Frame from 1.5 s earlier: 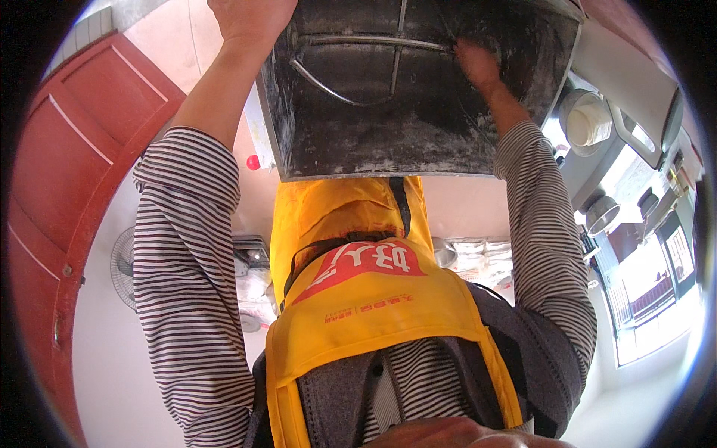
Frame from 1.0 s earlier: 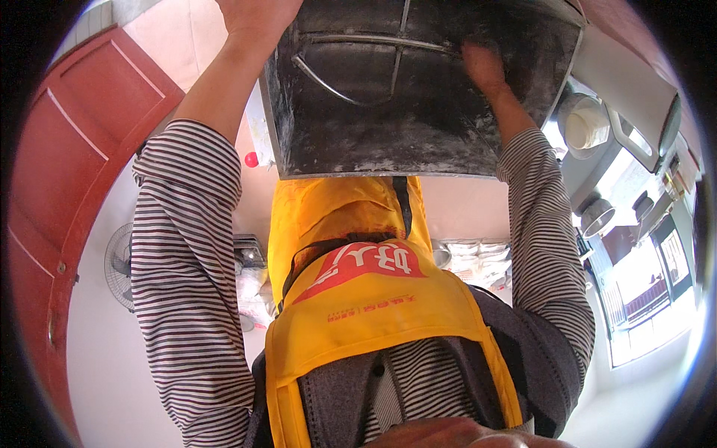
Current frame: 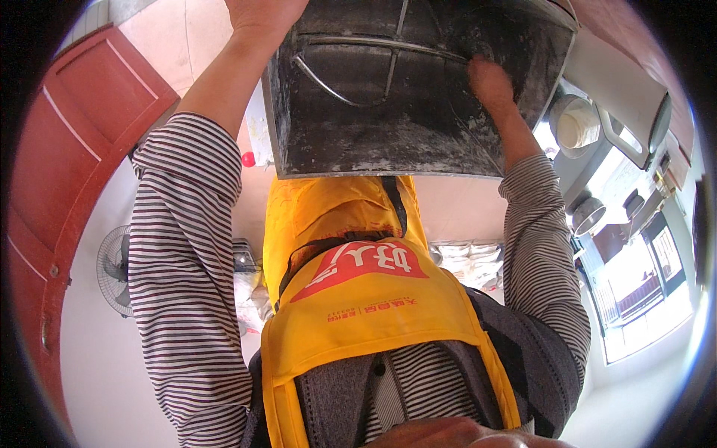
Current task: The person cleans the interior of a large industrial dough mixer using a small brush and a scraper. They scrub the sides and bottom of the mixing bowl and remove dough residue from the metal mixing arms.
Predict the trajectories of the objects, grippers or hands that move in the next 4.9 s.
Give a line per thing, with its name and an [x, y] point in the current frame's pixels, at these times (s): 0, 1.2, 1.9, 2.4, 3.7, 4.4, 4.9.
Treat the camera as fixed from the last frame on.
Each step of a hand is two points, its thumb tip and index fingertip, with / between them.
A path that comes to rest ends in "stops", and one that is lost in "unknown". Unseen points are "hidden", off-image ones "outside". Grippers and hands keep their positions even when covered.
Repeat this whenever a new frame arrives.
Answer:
wooden-handled metal scraper: [474, 58] [477, 57] [475, 60] [455, 47] [463, 66] [478, 77] [472, 97]
right hand: [473, 67]/[477, 65] [475, 68]/[476, 65] [474, 69]/[475, 67] [459, 54]/[459, 55] [459, 75]/[460, 67] [464, 84]/[469, 83] [465, 105]/[467, 102]

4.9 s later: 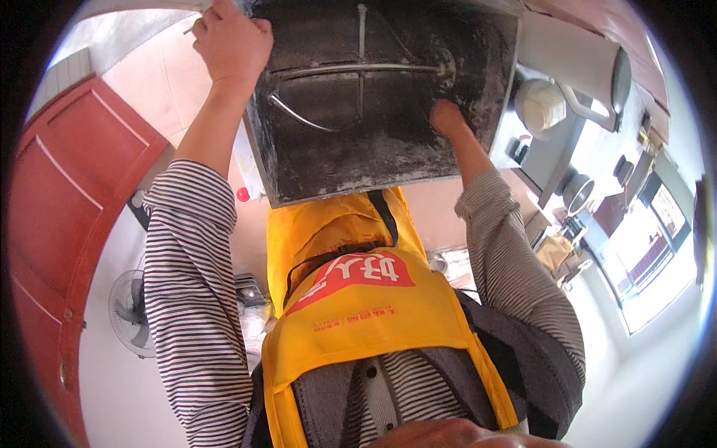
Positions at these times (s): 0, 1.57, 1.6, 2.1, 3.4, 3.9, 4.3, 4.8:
wooden-handled metal scraper: [441, 101] [448, 84] [451, 79] [442, 94] [447, 83] [449, 62] [441, 59] [442, 91]
right hand: [436, 111]/[437, 107] [452, 97]/[451, 90] [454, 97]/[452, 88] [440, 97]/[439, 93] [438, 77]/[442, 72] [442, 60]/[439, 58] [435, 49]/[433, 47] [445, 81]/[436, 88]

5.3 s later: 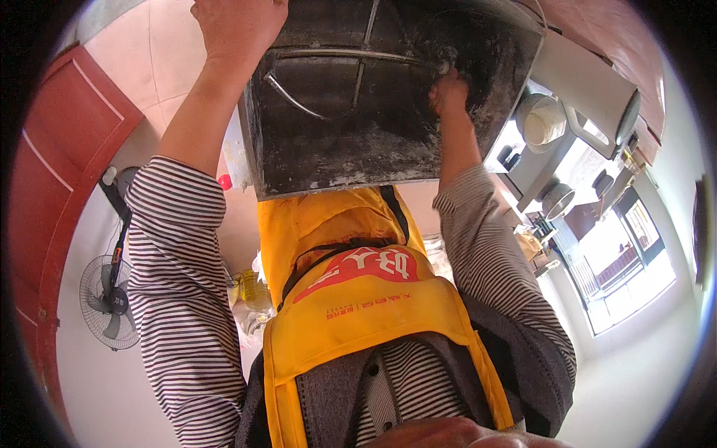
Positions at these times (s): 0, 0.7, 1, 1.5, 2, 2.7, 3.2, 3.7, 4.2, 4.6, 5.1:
wooden-handled metal scraper: [448, 76] [434, 68] [438, 68] [439, 64] [455, 85] [452, 96] [456, 87] [462, 94] [456, 92] [455, 98] [455, 101]
right hand: [447, 69]/[440, 78] [437, 63]/[431, 64] [440, 61]/[435, 59] [439, 62]/[432, 66] [449, 82]/[446, 90] [450, 85]/[444, 97] [448, 90]/[456, 95] [455, 104]/[459, 103] [450, 101]/[456, 108] [442, 99]/[444, 108] [433, 101]/[435, 107]

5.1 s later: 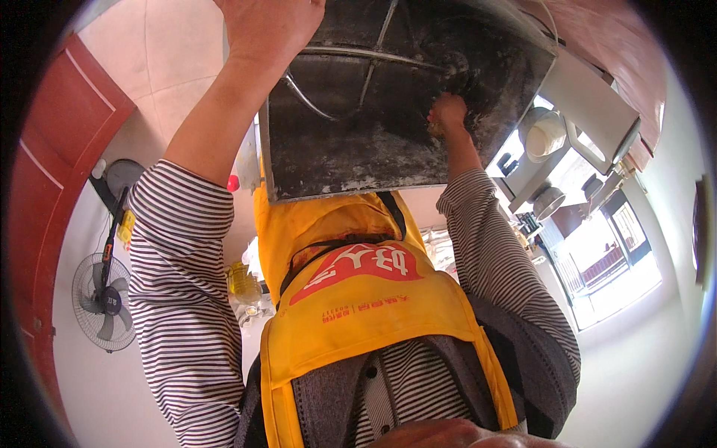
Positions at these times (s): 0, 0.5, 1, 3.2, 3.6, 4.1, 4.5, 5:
wooden-handled metal scraper: [447, 99] [445, 84] [450, 70] [443, 92] [438, 110] [447, 105] [454, 98] [459, 102]
right hand: [425, 98]/[427, 104] [432, 92]/[437, 99] [446, 66]/[449, 78] [435, 100]/[440, 102] [435, 105]/[429, 106] [435, 112]/[437, 117] [440, 105]/[442, 108] [446, 103]/[451, 110]

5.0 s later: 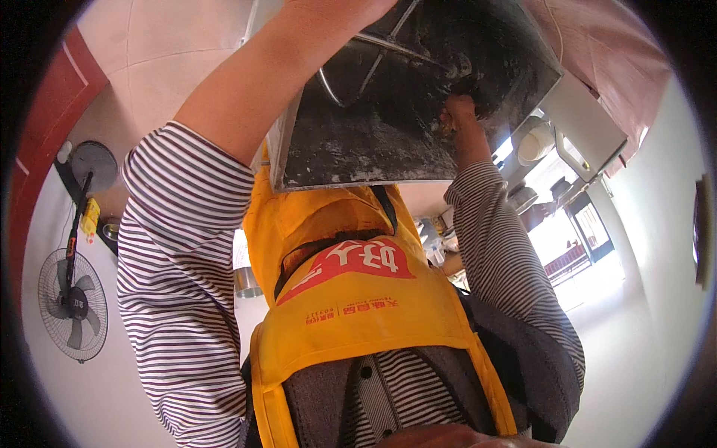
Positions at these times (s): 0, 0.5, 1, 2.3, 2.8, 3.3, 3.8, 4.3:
wooden-handled metal scraper: [454, 103] [466, 101] [478, 96] [453, 91] [428, 131] [426, 135] [427, 133] [409, 116]
right hand: [441, 102]/[445, 109] [451, 97]/[451, 105] [461, 96]/[460, 102] [451, 75]/[444, 81] [440, 109]/[435, 111] [433, 120]/[425, 119] [423, 126]/[423, 122] [403, 111]/[406, 105]

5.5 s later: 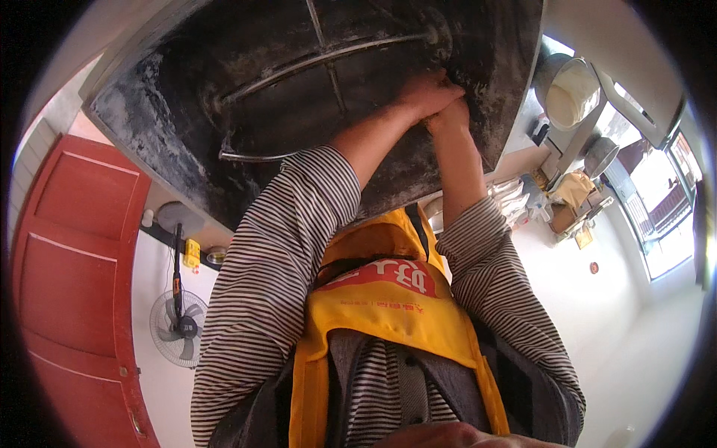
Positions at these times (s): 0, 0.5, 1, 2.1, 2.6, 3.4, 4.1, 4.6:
wooden-handled metal scraper: [439, 103] [438, 104] [441, 130] [450, 131] [435, 84] [438, 40] [438, 5] outside
left hand: [456, 86]/[446, 74] [447, 63]/[436, 50] [406, 24]/[400, 23] [422, 28]/[421, 24] [446, 47]/[443, 46] [429, 55]/[413, 41] [233, 172]/[231, 153] [234, 162]/[232, 146]
right hand: [424, 87]/[429, 72] [438, 81]/[436, 69] [440, 132]/[443, 107] [455, 117]/[461, 98] [440, 52]/[430, 50] [412, 27]/[421, 16] outside outside

